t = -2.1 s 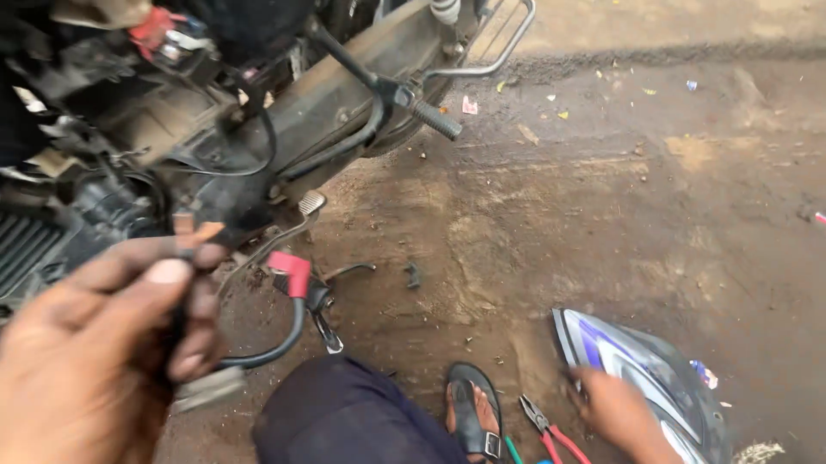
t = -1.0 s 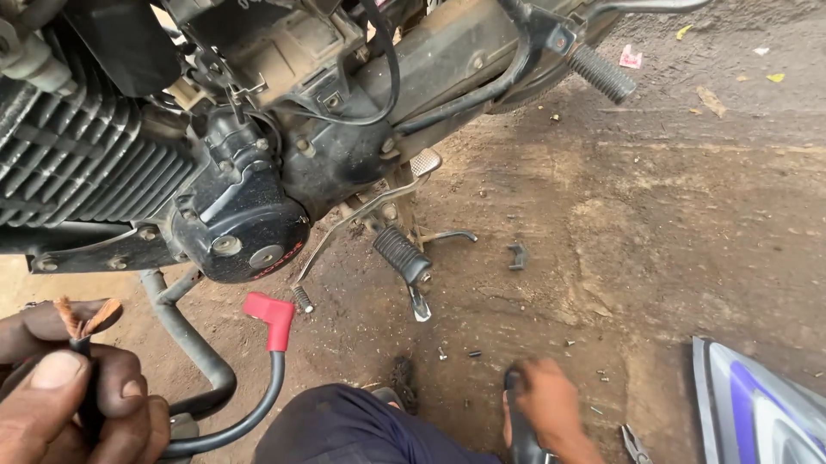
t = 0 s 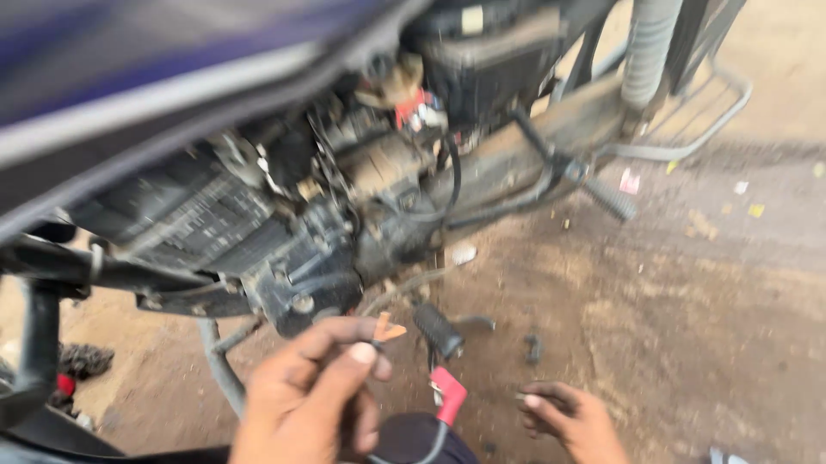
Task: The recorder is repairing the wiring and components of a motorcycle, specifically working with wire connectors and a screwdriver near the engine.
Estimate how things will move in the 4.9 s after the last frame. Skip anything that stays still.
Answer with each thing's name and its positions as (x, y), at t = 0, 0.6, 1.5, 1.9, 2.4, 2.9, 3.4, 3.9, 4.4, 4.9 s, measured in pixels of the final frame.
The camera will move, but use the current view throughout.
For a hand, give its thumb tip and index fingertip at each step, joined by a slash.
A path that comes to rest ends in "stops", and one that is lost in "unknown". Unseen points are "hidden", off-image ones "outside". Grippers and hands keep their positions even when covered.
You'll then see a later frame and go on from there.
black battery cable with red terminal boot: (432, 449) (488, 395) (440, 376) (433, 365) (442, 366) (462, 357) (440, 326) (432, 382) (435, 390) (451, 385)
small metal cable terminal: (521, 397) (523, 323) (488, 318) (487, 317) (491, 324) (483, 305) (469, 301) (461, 316) (473, 315) (463, 313)
left hand: (362, 354)/(375, 335) (459, 335)/(481, 327) (457, 342)/(458, 336) (458, 345)/(459, 339) (458, 353)/(470, 340) (460, 323)/(471, 318) (436, 322)/(444, 308) (429, 330)/(429, 326) (435, 336)/(439, 326) (438, 329)/(447, 311)
right hand: (536, 400)/(530, 394) (549, 323)/(531, 291) (497, 313)/(497, 293) (501, 316)/(501, 287) (505, 332)/(500, 302) (499, 309)/(498, 293) (479, 303)/(476, 294) (471, 324)/(471, 298) (482, 324)/(473, 296) (473, 326)/(468, 306)

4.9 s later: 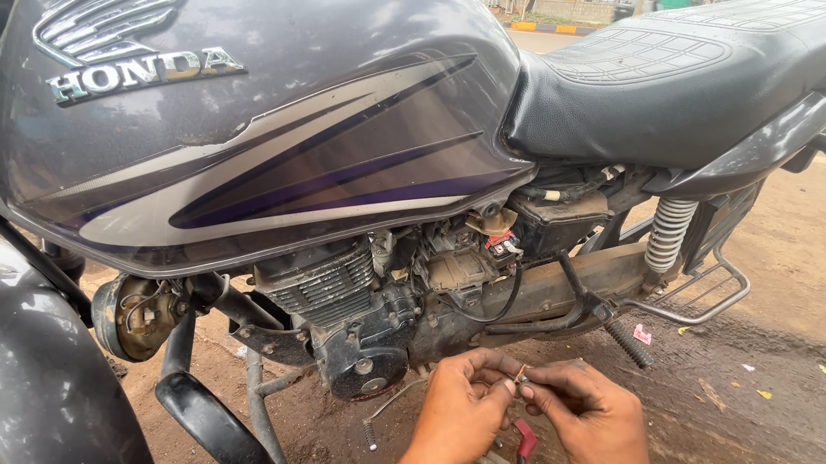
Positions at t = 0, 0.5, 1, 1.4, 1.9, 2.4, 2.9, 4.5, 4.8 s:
black battery cable with red terminal boot: (516, 428) (515, 431) (513, 399) (513, 408) (510, 406) (528, 413) (524, 414) (528, 401) (548, 400)
small metal cable terminal: (523, 380) (528, 382) (537, 395) (559, 413) (551, 413) (533, 384) (529, 383) (544, 393) (547, 380)
left hand: (513, 383)/(518, 373) (515, 382)/(521, 373) (509, 394)/(527, 390) (532, 407)/(516, 396) (536, 399)/(533, 386) (515, 394)/(526, 383) (521, 389)/(523, 386) (536, 410)/(536, 401) (546, 394)/(541, 380)
right hand: (529, 391)/(528, 375) (541, 390)/(535, 375) (547, 401)/(541, 378) (573, 418)/(565, 394) (566, 428)/(558, 402) (541, 387)/(540, 377) (538, 390)/(536, 377) (558, 401)/(548, 380) (552, 389)/(540, 366)

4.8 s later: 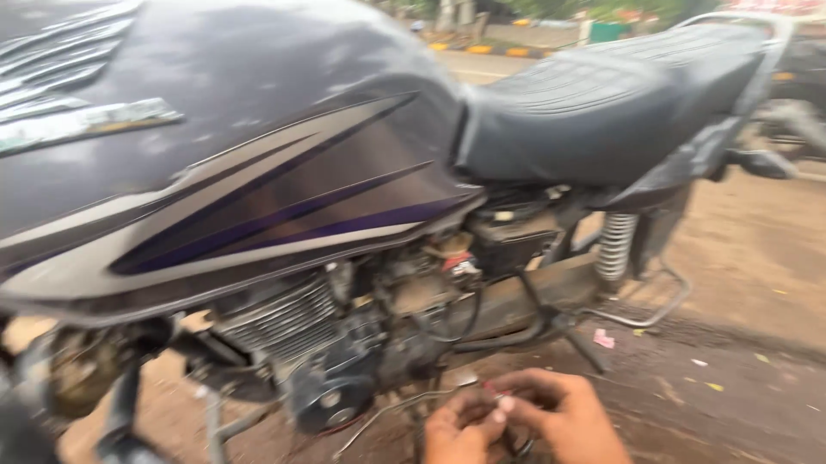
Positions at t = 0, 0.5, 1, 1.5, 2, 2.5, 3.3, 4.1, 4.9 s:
black battery cable with red terminal boot: (503, 419) (504, 429) (504, 428) (501, 433) (497, 414) (497, 412) (504, 430) (502, 434) (493, 453)
small metal cable terminal: (498, 400) (503, 390) (498, 393) (497, 392) (495, 392) (496, 391) (499, 385) (494, 387) (488, 386)
left hand: (501, 413)/(496, 399) (495, 400)/(492, 389) (497, 401)/(495, 390) (492, 398)/(489, 391) (493, 397)/(493, 383) (490, 395)/(492, 387) (494, 397)/(495, 382) (488, 388)/(489, 382) (483, 379)/(483, 382)
right hand: (502, 408)/(492, 387) (522, 388)/(513, 377) (510, 395)/(502, 387) (512, 395)/(502, 386) (510, 399)/(500, 386) (510, 397)/(501, 386) (512, 393)/(502, 374) (500, 398)/(495, 376) (500, 392)/(488, 380)

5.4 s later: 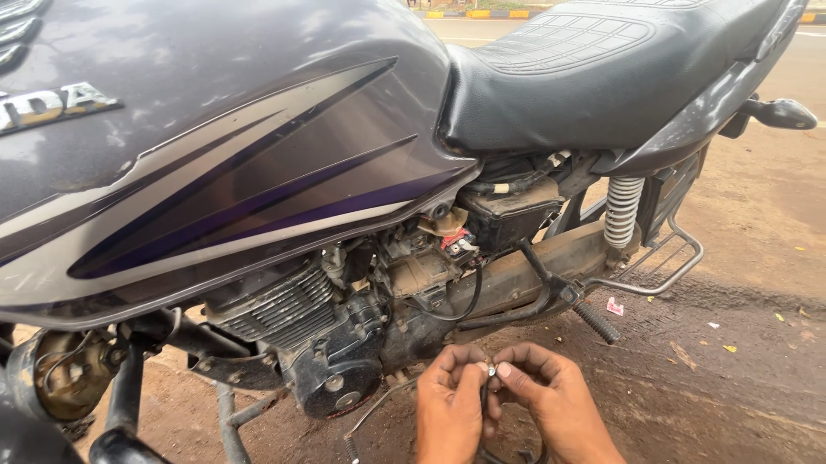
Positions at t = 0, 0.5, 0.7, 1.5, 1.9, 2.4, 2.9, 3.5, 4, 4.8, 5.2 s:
black battery cable with red terminal boot: (490, 432) (468, 375) (466, 386) (501, 389) (501, 389) (501, 396) (499, 398) (493, 392) (496, 395) (498, 414) (525, 426)
small metal cable terminal: (492, 370) (466, 355) (461, 363) (491, 360) (490, 365) (489, 371) (488, 374) (481, 369) (485, 378) (471, 389) (488, 392)
left hand: (480, 363)/(486, 363) (459, 351)/(460, 347) (453, 358)/(454, 353) (483, 358)/(476, 346) (481, 362)/(481, 354) (485, 371)/(484, 364) (483, 371)/(486, 367) (476, 366)/(481, 363) (479, 375)/(480, 368) (471, 387)/(469, 367) (475, 391)/(481, 375)
right hand: (503, 369)/(495, 366) (475, 383)/(479, 358) (461, 397)/(470, 350) (489, 394)/(497, 359) (494, 403)/(498, 372) (493, 405)/(498, 387) (498, 400)/(497, 382) (484, 392)/(493, 360) (485, 396)/(486, 366) (479, 400)/(479, 383) (499, 397)/(489, 384)

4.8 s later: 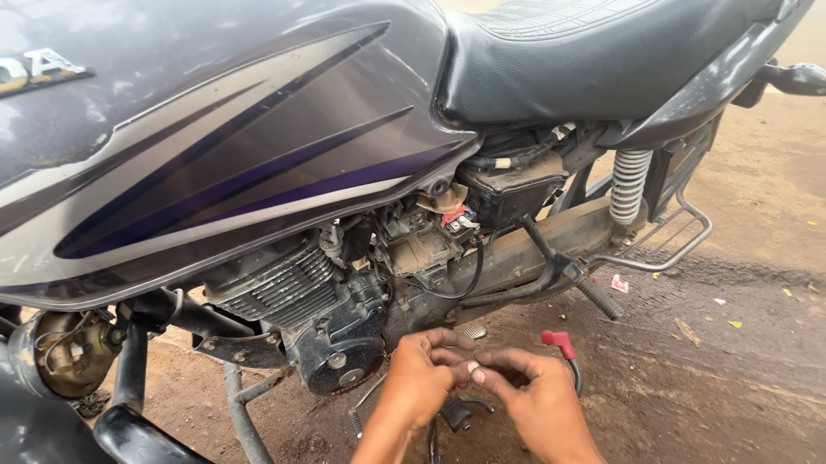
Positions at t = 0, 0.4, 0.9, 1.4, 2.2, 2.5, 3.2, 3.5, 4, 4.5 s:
black battery cable with red terminal boot: (497, 393) (523, 405) (535, 404) (541, 417) (525, 389) (524, 390) (512, 385) (503, 381) (498, 380) (512, 405)
small metal cable terminal: (471, 369) (488, 371) (514, 376) (515, 383) (509, 353) (520, 343) (512, 349) (535, 373) (537, 374) (529, 351)
left hand: (471, 367)/(469, 346) (474, 371)/(481, 355) (495, 376)/(512, 359) (507, 380)/(510, 375) (492, 345)/(506, 340) (513, 356)/(518, 332) (511, 359)/(504, 335) (530, 378)/(516, 356) (537, 385)/(529, 364) (524, 361)/(517, 351)
right hand: (478, 379)/(479, 363) (498, 376)/(489, 364) (525, 380)/(516, 376) (524, 388)/(524, 381) (521, 360)/(522, 350) (530, 351)/(534, 345) (527, 354)/(518, 335) (551, 379)/(549, 360) (555, 383)/(550, 367) (560, 361)/(551, 333)

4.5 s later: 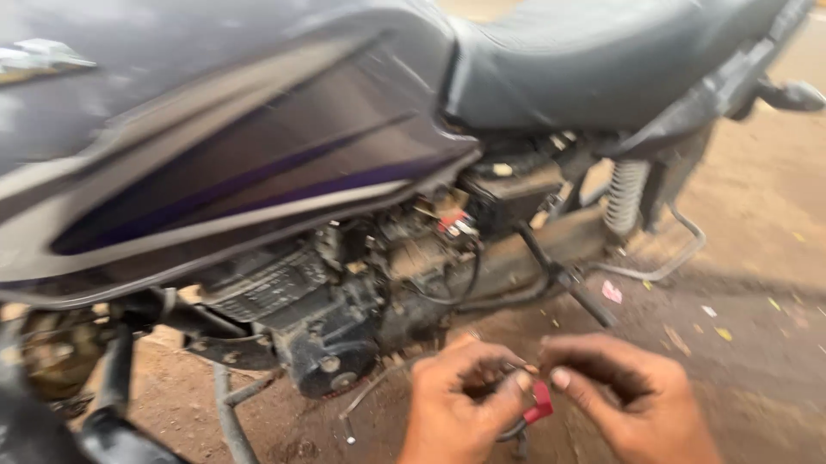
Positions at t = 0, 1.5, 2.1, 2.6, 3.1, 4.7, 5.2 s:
black battery cable with red terminal boot: (512, 425) outside outside outside outside outside outside
small metal cable terminal: (532, 370) outside outside outside outside outside hidden
left hand: (526, 380)/(518, 370) outside outside outside outside outside outside
right hand: (563, 380)/(553, 351) outside outside outside outside unknown

